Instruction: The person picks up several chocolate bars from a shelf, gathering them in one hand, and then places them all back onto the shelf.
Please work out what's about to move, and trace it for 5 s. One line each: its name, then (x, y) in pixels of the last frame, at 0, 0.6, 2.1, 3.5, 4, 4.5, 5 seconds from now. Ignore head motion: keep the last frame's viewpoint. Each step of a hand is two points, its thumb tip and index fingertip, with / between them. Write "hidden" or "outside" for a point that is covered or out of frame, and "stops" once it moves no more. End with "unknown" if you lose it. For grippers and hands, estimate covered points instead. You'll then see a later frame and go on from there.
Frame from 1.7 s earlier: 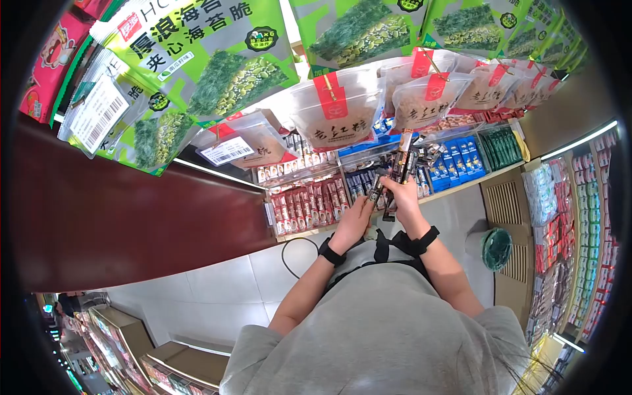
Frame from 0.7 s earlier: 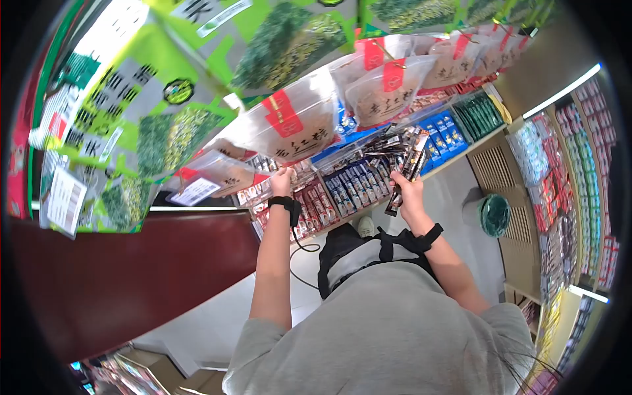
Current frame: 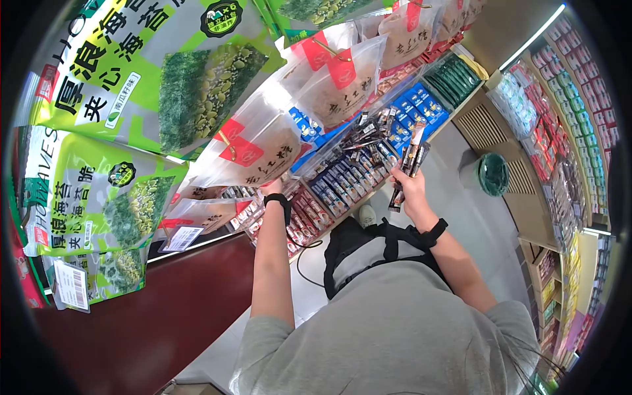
bunch of dark chocolate bars: (408, 168) (412, 173) (344, 190) (387, 173) (391, 174) (397, 177) (366, 176)
left hand: (279, 169)/(266, 166) (282, 169)/(279, 162) (308, 238)/(308, 232) (274, 178)/(262, 173) (271, 170)/(269, 168) (279, 169)/(277, 165) (343, 192)/(349, 190)
right hand: (394, 169)/(399, 164) (397, 175)/(402, 169) (332, 210)/(333, 197) (374, 180)/(377, 177) (378, 180)/(380, 177) (387, 177)/(386, 179) (358, 177)/(349, 175)

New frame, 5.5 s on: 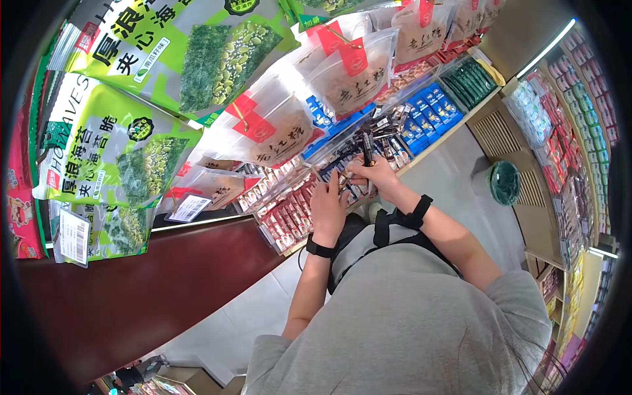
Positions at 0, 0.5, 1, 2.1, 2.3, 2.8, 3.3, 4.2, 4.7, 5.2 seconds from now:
bunch of dark chocolate bars: (368, 158) (366, 156) (359, 159) (382, 155) stops
dark chocolate bar: (345, 183) (333, 190) (300, 184) hidden hidden hidden hidden hidden hidden hidden
left hand: (341, 193)/(335, 172) (327, 199)/(325, 188) (292, 181)/(295, 183) (267, 169)/(261, 168) (268, 170)/(264, 170) (290, 162)/(289, 161) (296, 161)/(294, 160) (288, 165)/(282, 161) stops
right hand: (352, 166)/(354, 161) (349, 171)/(353, 165) (347, 170)/(348, 169) (371, 162)/(372, 161) stops

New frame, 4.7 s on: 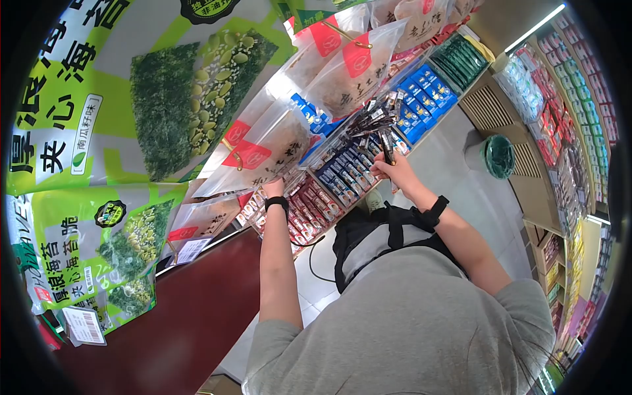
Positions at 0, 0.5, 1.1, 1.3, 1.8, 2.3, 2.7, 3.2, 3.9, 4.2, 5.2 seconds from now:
bunch of dark chocolate bars: (387, 154) (387, 154) (390, 154) (387, 154) (388, 162) (361, 171) (349, 190) (343, 208) hidden hidden hidden
left hand: (280, 168)/(271, 164) (282, 168)/(277, 164) (285, 165)/(284, 159) (287, 163)/(283, 157) (289, 165)/(284, 160) (362, 195)/(358, 181) (349, 209)/(348, 195) (341, 218)/(347, 214) (259, 183)/(261, 185) (259, 174)/(261, 176) (266, 177)/(261, 177)
right hand: (378, 163)/(376, 161) (378, 163)/(377, 161) (380, 163)/(379, 161) (378, 163)/(378, 163) (382, 153)/(375, 162) (352, 180)/(342, 180) (341, 199)/(331, 203) (337, 198)/(326, 204) (357, 171)/(352, 172) stops

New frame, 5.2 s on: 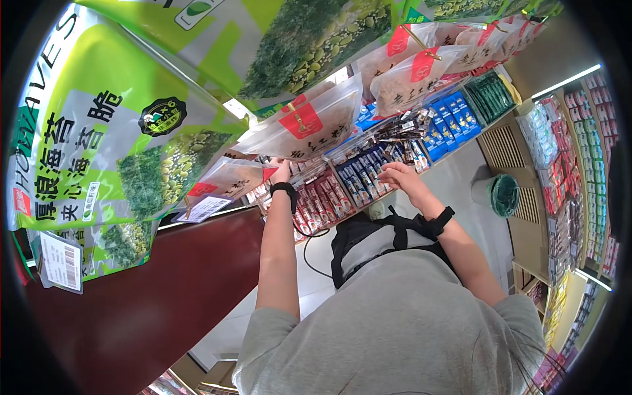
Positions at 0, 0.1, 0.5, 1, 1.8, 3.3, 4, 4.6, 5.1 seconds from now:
left hand: (290, 158)/(284, 158) (290, 159)/(284, 158) (290, 159)/(284, 161) (299, 160)/(296, 154) (306, 161)/(299, 155) (308, 163)/(300, 154) (307, 159)/(301, 154) (316, 161)/(308, 155) (331, 175)/(321, 156)
right hand: (387, 170)/(382, 169) (388, 169)/(383, 168) (390, 170)/(384, 169) (391, 170)/(386, 169) (392, 170)/(386, 170) (370, 158)/(367, 149) (381, 165)/(382, 159) (402, 140)/(416, 148) (387, 138)/(412, 145)

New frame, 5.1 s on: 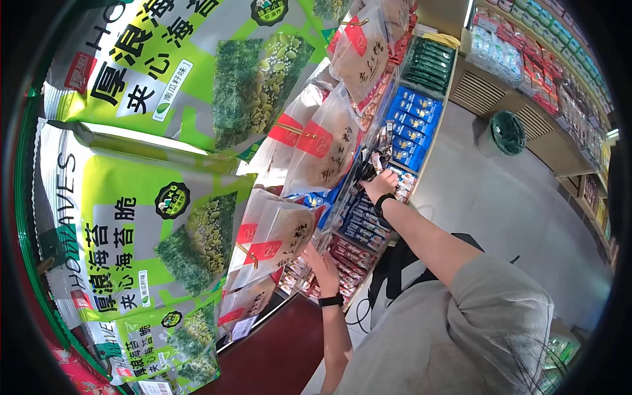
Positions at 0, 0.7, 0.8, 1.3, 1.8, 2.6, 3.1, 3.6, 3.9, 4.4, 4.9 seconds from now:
bunch of dark chocolate bars: (373, 166) (373, 170) (376, 169) (373, 182) (377, 210) (355, 247) (360, 246) (362, 239) (356, 247) (374, 223) (381, 216)
dark chocolate bar: hidden hidden hidden hidden hidden (353, 268) (364, 277) (345, 273) (337, 277) (290, 263) hidden
left hand: (326, 252)/(310, 242) (344, 267)/(337, 256) (346, 265)/(340, 255) (361, 270)/(353, 260) (361, 256)/(353, 247) (357, 277)/(361, 271) (358, 283)/(359, 280) (336, 286)/(332, 283) (336, 276)/(340, 273) (291, 264)/(290, 263) (284, 251)/(285, 249)
right hand: (362, 183)/(386, 174) (373, 182)/(381, 185) (375, 181)/(381, 187) (370, 195)/(377, 198) (378, 225)/(372, 221) (352, 267)/(350, 252) (365, 266)/(365, 254) (362, 260)/(363, 253) (358, 266)/(359, 258) (368, 240)/(371, 233) (375, 232)/(379, 224)

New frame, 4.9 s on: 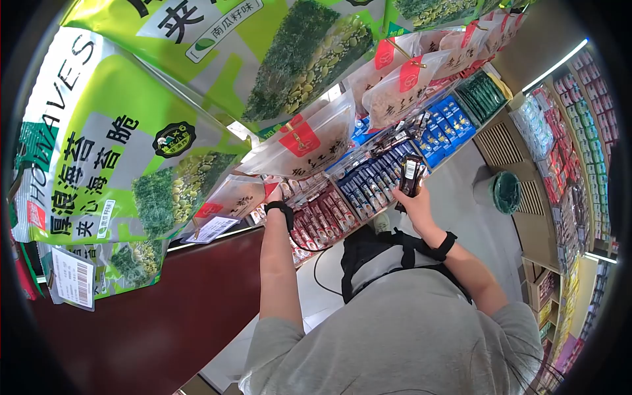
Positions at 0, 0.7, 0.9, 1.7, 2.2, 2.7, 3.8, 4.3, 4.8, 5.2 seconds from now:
bunch of dark chocolate bars: (409, 178) (406, 175) (407, 176) (396, 178) (373, 201) (380, 193) (395, 184) (406, 178) (405, 173) (403, 172)
dark chocolate bar: hidden hidden hidden hidden (353, 201) (367, 217) (358, 220) hidden hidden hidden
left hand: (277, 175)/(277, 175) (281, 177)/(276, 178) (287, 179)/(282, 179) (310, 189)/(296, 181) (359, 207)/(364, 204) (372, 226)/(360, 209) (355, 232)/(356, 239) (268, 193)/(266, 193) (273, 184)/(270, 185) (271, 185)/(270, 188)
right hand: (395, 191)/(401, 185) (391, 188)/(397, 182) (392, 187)/(397, 183) (385, 190)/(385, 187) (370, 218)/(364, 211) (370, 215)/(370, 206) (382, 196)/(382, 194) (394, 184)/(395, 184) (393, 180)/(395, 180) (391, 179)/(392, 178)

